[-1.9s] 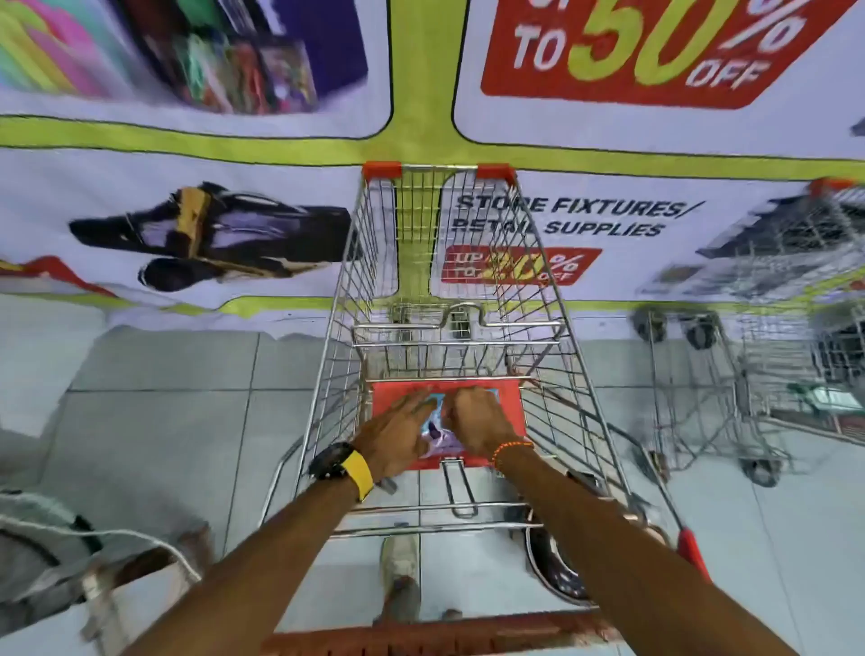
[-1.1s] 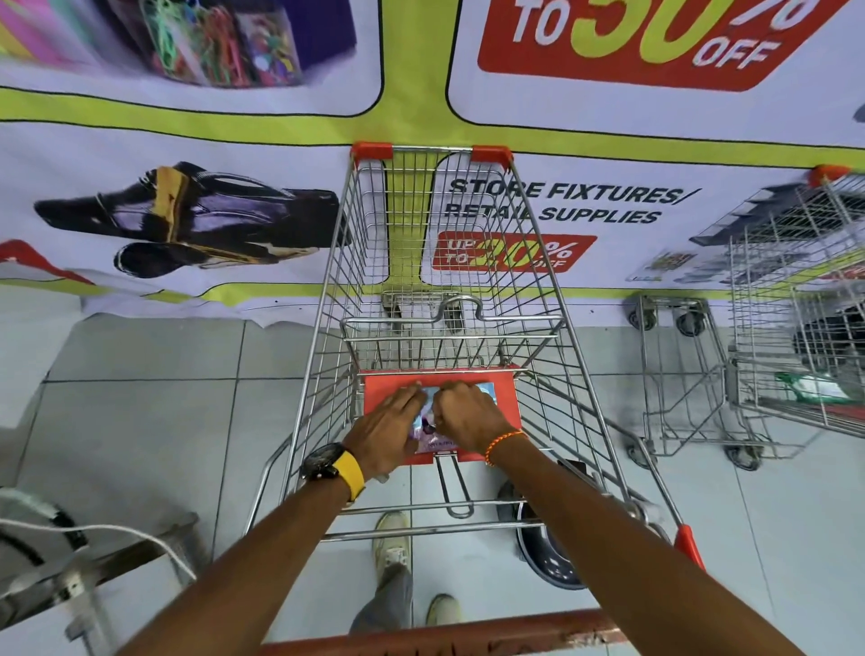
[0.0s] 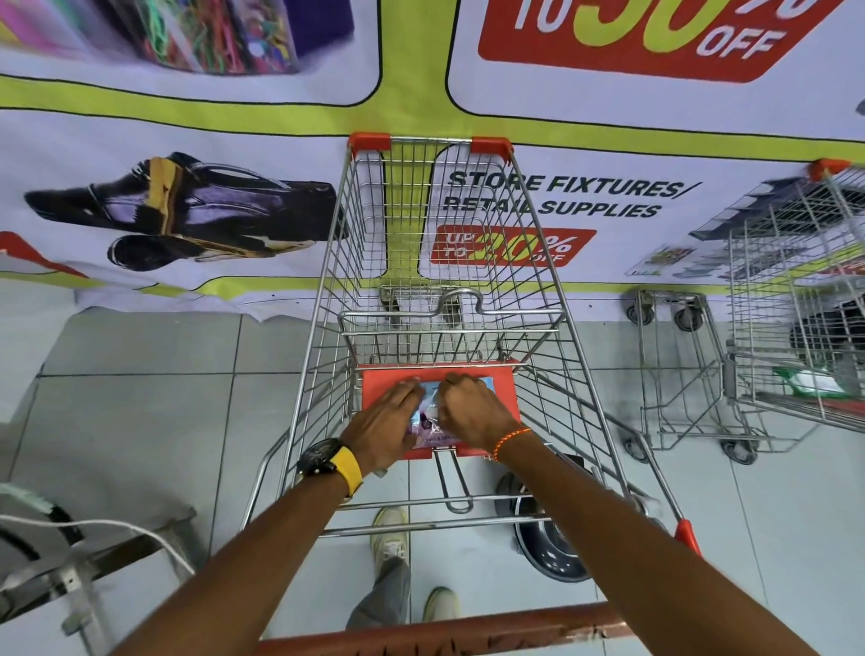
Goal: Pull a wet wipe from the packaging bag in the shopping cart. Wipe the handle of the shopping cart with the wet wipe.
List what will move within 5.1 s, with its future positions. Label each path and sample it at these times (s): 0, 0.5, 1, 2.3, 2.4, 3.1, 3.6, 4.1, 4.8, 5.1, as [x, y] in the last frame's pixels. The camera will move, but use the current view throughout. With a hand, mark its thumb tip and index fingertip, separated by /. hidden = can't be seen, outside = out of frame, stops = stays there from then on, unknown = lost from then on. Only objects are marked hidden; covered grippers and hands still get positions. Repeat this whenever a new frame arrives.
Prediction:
white wet wipe: hidden hidden [438, 407] [457, 414] [453, 425] [492, 586] outside [448, 641] [419, 638] [386, 637]
left hand: [420, 427]/[423, 381] [417, 429]/[422, 381] [417, 431]/[421, 381] [445, 384]/[447, 396] [439, 382]/[448, 390] [408, 580]/[414, 585] [381, 639]/[385, 633] [395, 617]/[398, 606] [256, 548]/[277, 484] [248, 537]/[270, 483]
right hand: [445, 408]/[448, 403] [446, 409]/[443, 407] [464, 404]/[454, 403] [485, 374]/[455, 403] [479, 401]/[463, 416] [579, 539]/[564, 524] [541, 648]/outside outside/[644, 631] outside/[299, 630] outside/[282, 618]

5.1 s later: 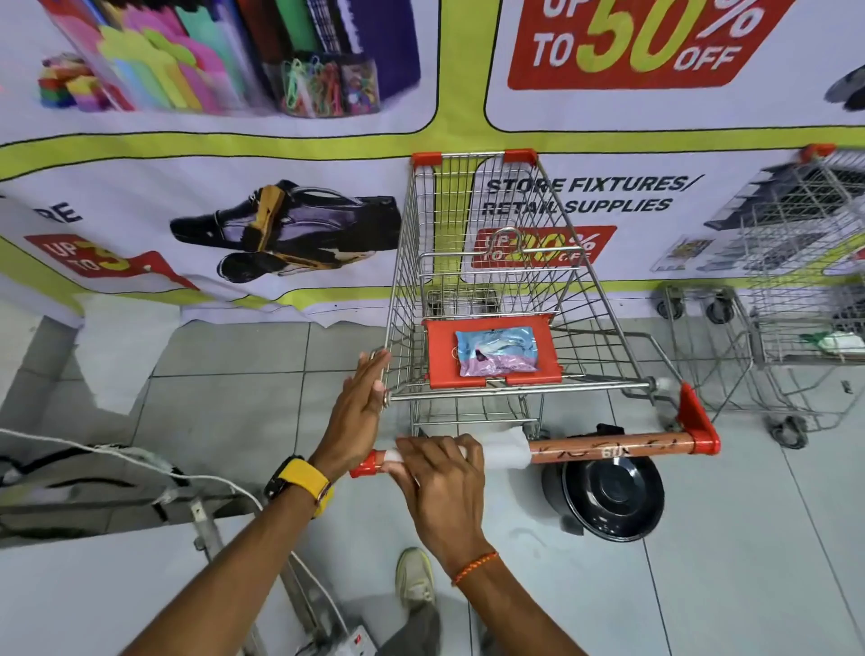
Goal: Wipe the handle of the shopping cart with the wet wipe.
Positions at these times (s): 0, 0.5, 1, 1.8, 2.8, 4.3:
white wet wipe: [473, 450] [520, 445] [656, 454] [697, 445] [689, 446] [818, 560]
left hand: [378, 383]/[388, 356] [385, 385]/[391, 356] [394, 388]/[396, 361] [394, 389]/[390, 356] [391, 381]/[391, 353] [694, 424]/[675, 375]
right hand: [389, 459]/[400, 441] [464, 459]/[456, 454] [586, 443]/[570, 435] [641, 435]/[619, 426] [634, 441]/[617, 427] [776, 531]/[777, 528]

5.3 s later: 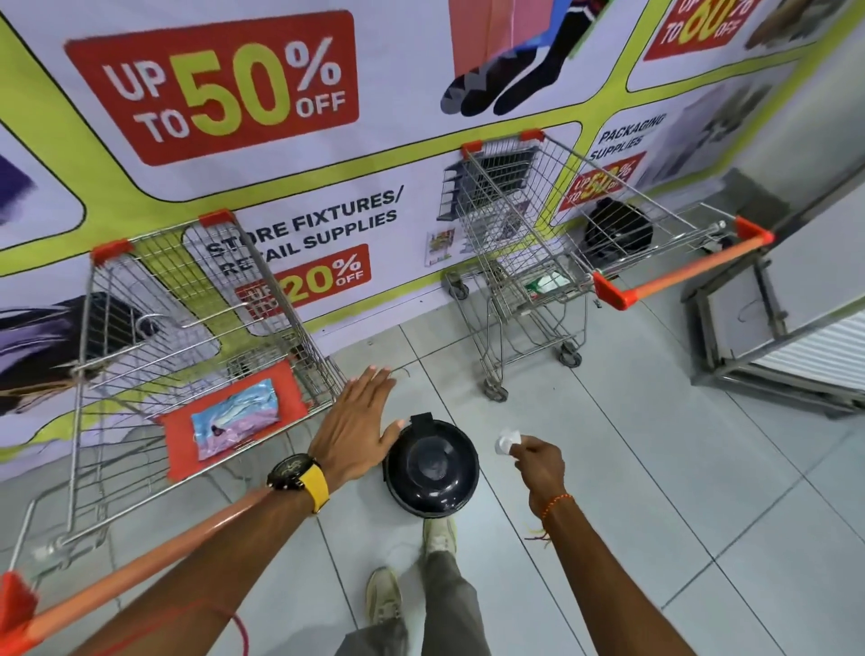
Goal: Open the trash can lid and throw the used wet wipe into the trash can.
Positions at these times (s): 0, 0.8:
white wet wipe: [508, 442] [425, 449]
right hand: [504, 452]/[506, 446] [481, 473]/[470, 452]

